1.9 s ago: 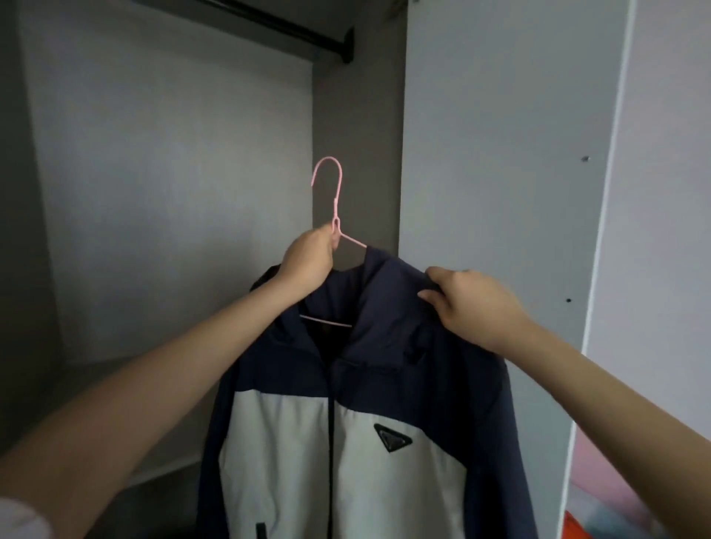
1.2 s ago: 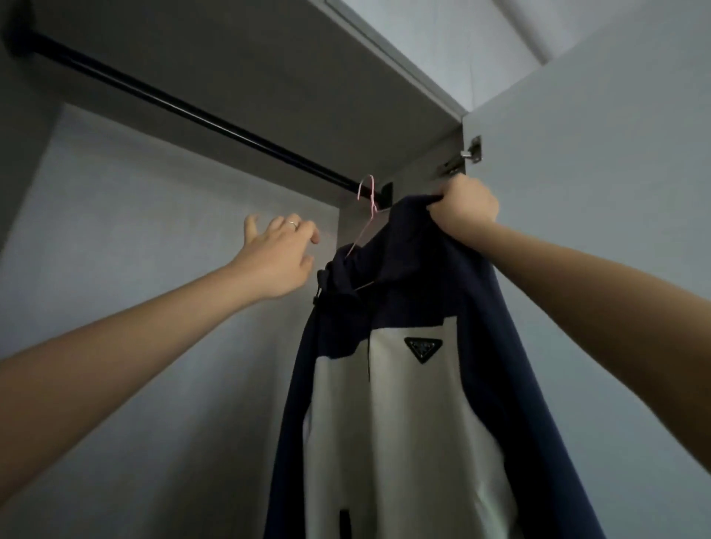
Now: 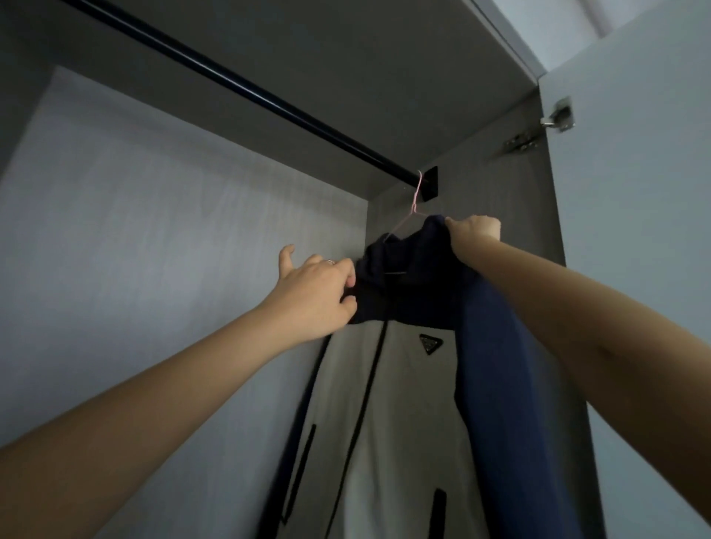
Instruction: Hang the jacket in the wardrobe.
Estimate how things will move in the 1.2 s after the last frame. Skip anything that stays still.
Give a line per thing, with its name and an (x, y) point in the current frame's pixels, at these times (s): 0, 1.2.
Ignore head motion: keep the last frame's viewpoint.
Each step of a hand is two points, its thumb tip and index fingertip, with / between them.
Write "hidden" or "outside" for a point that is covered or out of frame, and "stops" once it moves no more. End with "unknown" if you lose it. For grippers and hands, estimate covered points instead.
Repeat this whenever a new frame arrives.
navy and cream jacket on a pink hanger: (405, 395) outside
right hand: (459, 233)/(453, 218) outside

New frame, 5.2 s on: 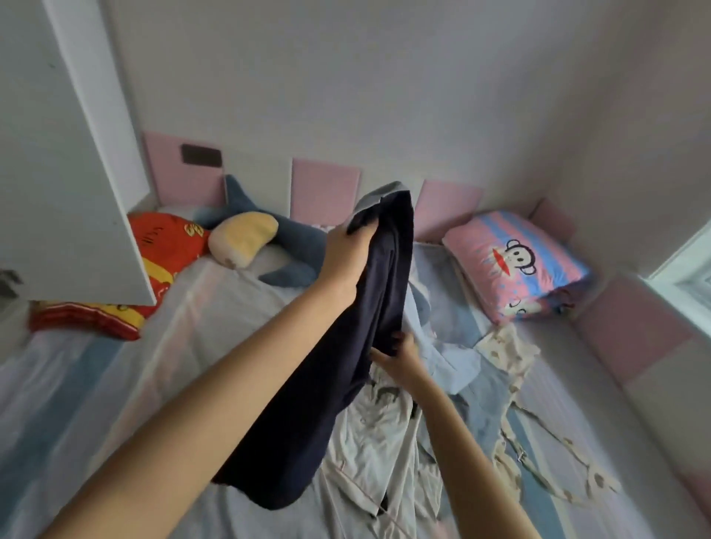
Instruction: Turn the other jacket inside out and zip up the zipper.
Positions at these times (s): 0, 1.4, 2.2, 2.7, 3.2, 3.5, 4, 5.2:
light blue jacket with navy lining: (339, 356) outside (249, 381) (252, 415) (263, 423) (265, 432) (264, 453) (257, 474)
left hand: (376, 221)/(383, 228) outside (190, 499)/(189, 487) (177, 470)/(156, 483) (180, 479)/(156, 461) outside outside (238, 528)/(233, 526)
right hand: (367, 351)/(394, 335) (81, 83)/(99, 105) (245, 497)/(248, 454) (276, 465)/(268, 454) (306, 536)/(308, 530) (281, 506)/(277, 514) outside/(280, 535) outside

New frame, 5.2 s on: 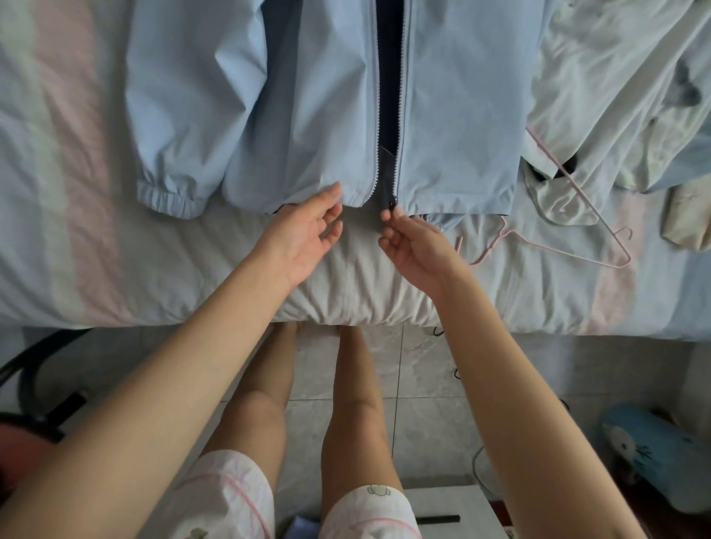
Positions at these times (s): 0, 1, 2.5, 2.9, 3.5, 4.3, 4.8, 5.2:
light blue jacket with navy lining: (367, 94) (374, 101) (349, 101) (347, 85) (322, 63) (288, 33) (298, 32) (314, 48)
left hand: (342, 188)/(333, 186) (380, 186)/(380, 188) (354, 188)/(351, 208) (345, 187)/(335, 208) (291, 183)/(286, 206) (273, 247)/(264, 260) (297, 158)/(276, 173) (287, 230)/(258, 257)
right hand: (391, 210)/(386, 212) (393, 205)/(386, 205) (362, 186)/(357, 197) (346, 205)/(354, 173) (312, 144)/(320, 152) (308, 77)/(315, 83) (302, 161)/(306, 168) (338, 94)/(344, 98)

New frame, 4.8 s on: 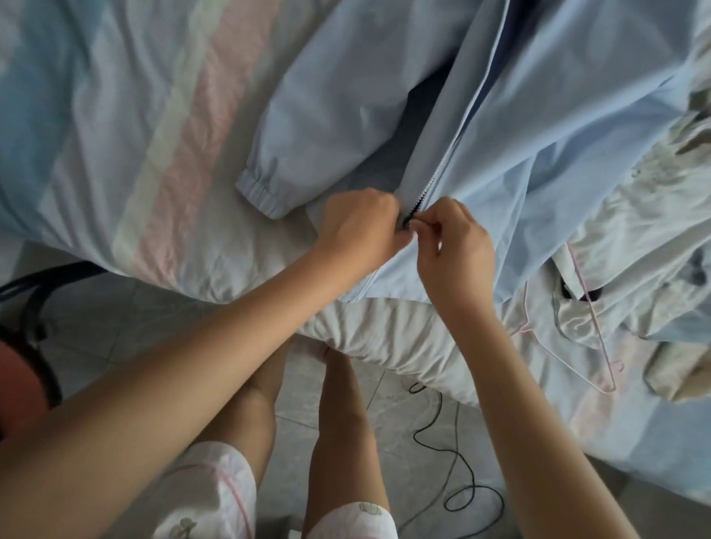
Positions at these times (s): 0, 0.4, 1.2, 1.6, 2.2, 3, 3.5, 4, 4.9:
light blue jacket with navy lining: (467, 133) (477, 150) (469, 153) (451, 180) (449, 181) (453, 181) (454, 187) (430, 219) hidden
left hand: (414, 216)/(391, 220) (386, 270)/(359, 284) (418, 252)/(399, 265) (378, 311)/(355, 309) (431, 249)/(414, 253) (417, 151)/(416, 157) (386, 207)/(406, 199) (336, 213)/(347, 240) unknown
right hand: (422, 221)/(422, 228) (474, 185)/(474, 189) (452, 229)/(456, 237) (523, 178)/(524, 183) (492, 208)/(491, 212) (426, 205)/(412, 182) (473, 144)/(491, 167) (451, 261)/(462, 251) unknown

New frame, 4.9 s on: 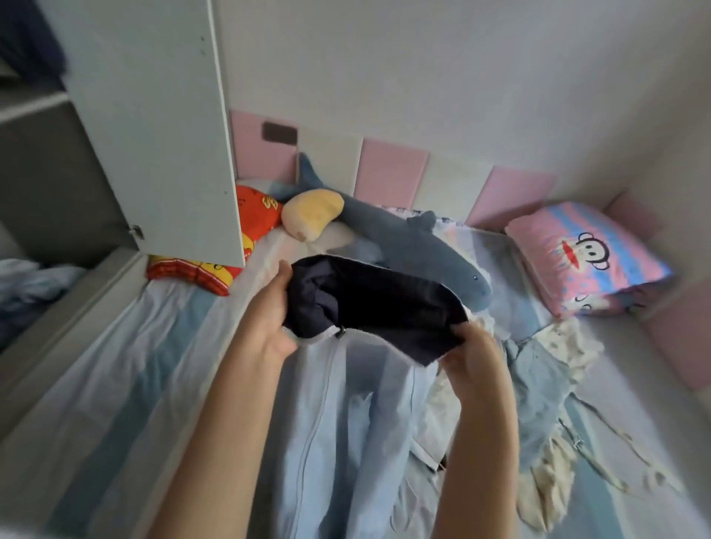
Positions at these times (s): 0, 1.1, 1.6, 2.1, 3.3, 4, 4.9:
light blue jacket with navy lining: (350, 406) (329, 395) (319, 395) (336, 399) (295, 395) (292, 411) (285, 419)
left hand: (291, 256)/(325, 266) (288, 237)/(306, 254) (267, 243)/(275, 256) (358, 295)/(361, 267) (215, 208)/(229, 212) (239, 220)/(249, 225) (236, 218)/(259, 224)
right hand: (445, 325)/(440, 314) (436, 280)/(421, 285) (409, 246)/(397, 248) (403, 249)/(395, 245) (416, 269)/(423, 269) (336, 274)/(301, 285) (340, 266)/(316, 245)

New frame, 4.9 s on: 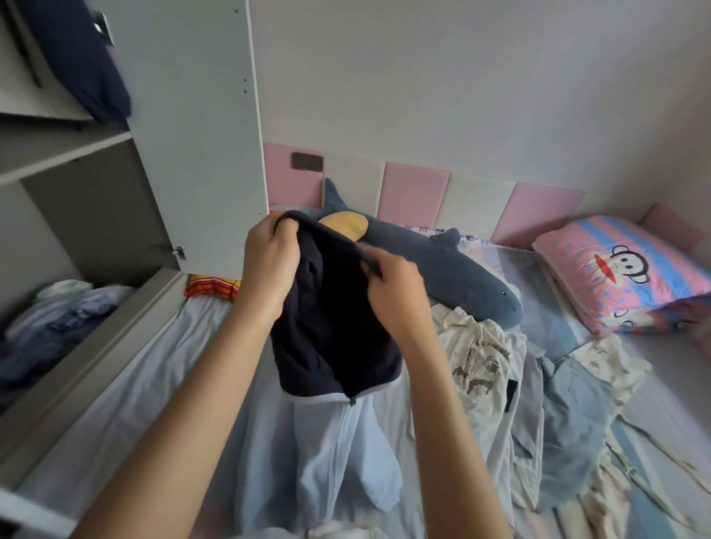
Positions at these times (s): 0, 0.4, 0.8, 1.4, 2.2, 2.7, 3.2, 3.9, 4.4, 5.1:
light blue jacket with navy lining: (328, 406) (347, 366) (356, 294) (354, 370) (382, 436) (402, 433) (400, 440) (341, 423) (279, 414) (351, 402)
left hand: (285, 220)/(305, 225) (307, 277)/(310, 279) (273, 116)/(290, 128) (352, 285)/(365, 295) (379, 409)/(389, 412) (396, 407)/(395, 388) (373, 336)/(361, 315) (300, 257)/(314, 253) (198, 233)/(218, 233) (232, 294)/(246, 299)
right hand: (375, 264)/(352, 246) (442, 202)/(416, 156) (482, 132)/(461, 135) (384, 207)/(369, 211) (436, 297)/(426, 304) (472, 309)/(470, 316) (475, 307)/(470, 320) (381, 385)/(408, 343) (378, 337)/(371, 350) (376, 265)/(368, 255)

